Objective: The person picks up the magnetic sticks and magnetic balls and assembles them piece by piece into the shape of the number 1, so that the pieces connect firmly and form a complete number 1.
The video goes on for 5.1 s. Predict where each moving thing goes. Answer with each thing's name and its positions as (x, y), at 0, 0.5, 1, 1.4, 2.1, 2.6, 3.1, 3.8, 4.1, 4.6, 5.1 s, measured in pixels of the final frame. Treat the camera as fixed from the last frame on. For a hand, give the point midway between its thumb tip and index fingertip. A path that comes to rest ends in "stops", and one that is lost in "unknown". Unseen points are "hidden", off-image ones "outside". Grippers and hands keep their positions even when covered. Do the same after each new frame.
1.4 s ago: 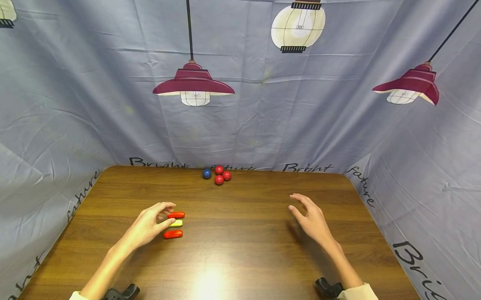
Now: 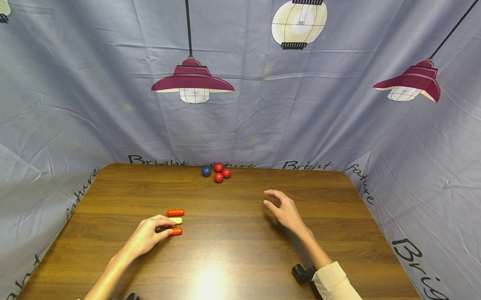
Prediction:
red magnetic stick: (173, 232) (173, 232) (174, 232) (179, 231) (196, 223) (206, 219) (212, 213) (218, 208) (220, 207) stops
left hand: (179, 229) (179, 231) (179, 233) (183, 233) (201, 225) (210, 220) (216, 213) (223, 209) (224, 208) stops
right hand: (269, 198) (260, 196) (253, 196) (250, 195) (248, 192) (247, 190) (245, 187) (240, 184) (240, 182) (238, 179) (236, 175)

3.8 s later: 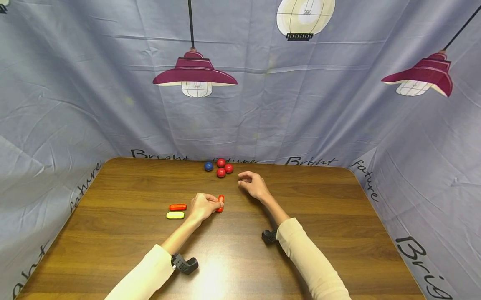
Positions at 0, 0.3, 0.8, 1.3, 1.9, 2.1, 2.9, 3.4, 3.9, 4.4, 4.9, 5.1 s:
red magnetic stick: (220, 203) (222, 203) (224, 202) (226, 201) (227, 200) (227, 200) (228, 200) (228, 200) (230, 199) (231, 197) (233, 196) (234, 195)
red magnetic ball: (228, 168) (228, 168) (228, 168) (228, 168) (228, 168) (228, 168) (229, 168) (230, 169) (231, 171) (232, 174) stops
left hand: (225, 205) (226, 203) (228, 203) (230, 202) (231, 202) (232, 201) (232, 201) (233, 201) (233, 200) (236, 198) (238, 196) (239, 196)
right hand: (243, 179) (242, 178) (240, 175) (239, 171) (237, 168) (236, 167) (233, 167) (234, 168) (235, 169) (237, 172) stops

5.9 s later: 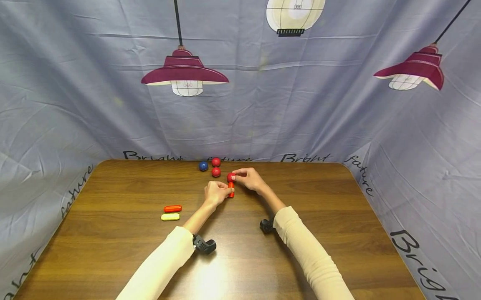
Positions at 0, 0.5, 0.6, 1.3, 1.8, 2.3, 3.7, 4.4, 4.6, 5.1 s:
red magnetic ball: (216, 172) (216, 172) (216, 172) (216, 172) (216, 172) (216, 172) (219, 174) (230, 188) (233, 192) (236, 198)
left hand: (236, 191) (238, 190) (239, 190) (240, 190) (234, 184) (221, 174) (224, 173) (235, 188) (237, 193) (240, 199)

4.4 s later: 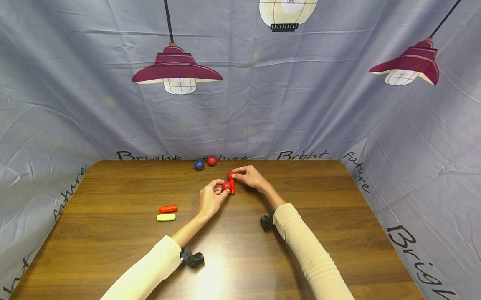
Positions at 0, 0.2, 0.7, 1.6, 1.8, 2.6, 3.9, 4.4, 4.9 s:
red magnetic ball: (226, 187) (229, 191) (232, 197) stops
left hand: (231, 187) (233, 192) (236, 198) (237, 199) (237, 198) (236, 198) (221, 199) (188, 207) (168, 218)
right hand: (236, 175) (236, 175) (236, 174) (237, 173) (239, 176) (237, 196) stops

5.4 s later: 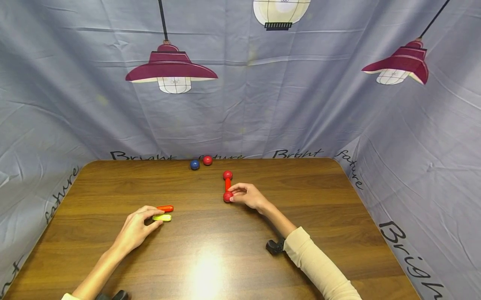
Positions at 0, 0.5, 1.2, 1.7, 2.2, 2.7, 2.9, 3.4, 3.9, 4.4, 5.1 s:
yellow magnetic stick: (162, 217) (163, 219) (193, 214) (210, 215) (219, 213) (225, 212) (225, 211) stops
left hand: (166, 219) (168, 219) (197, 216) (214, 215) (224, 213) (229, 213) (231, 212) (232, 210) (232, 210) (233, 210) (230, 206)

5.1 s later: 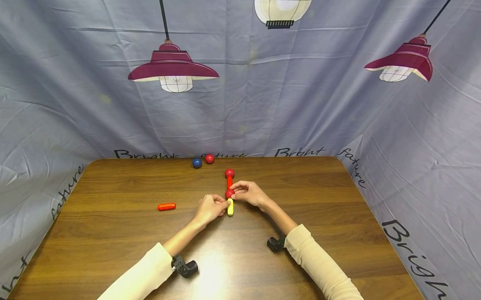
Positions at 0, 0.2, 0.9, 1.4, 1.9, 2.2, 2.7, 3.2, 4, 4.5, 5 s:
blue magnetic ball: (197, 163) (197, 163) (197, 163) (197, 163) (197, 163) (197, 163) (201, 167) (209, 178) (218, 206) (226, 219) (227, 220)
left hand: (232, 204) (227, 198) (204, 170) (201, 162) (202, 162) (202, 162) (206, 167) (213, 179) (222, 208) (230, 220) (232, 221)

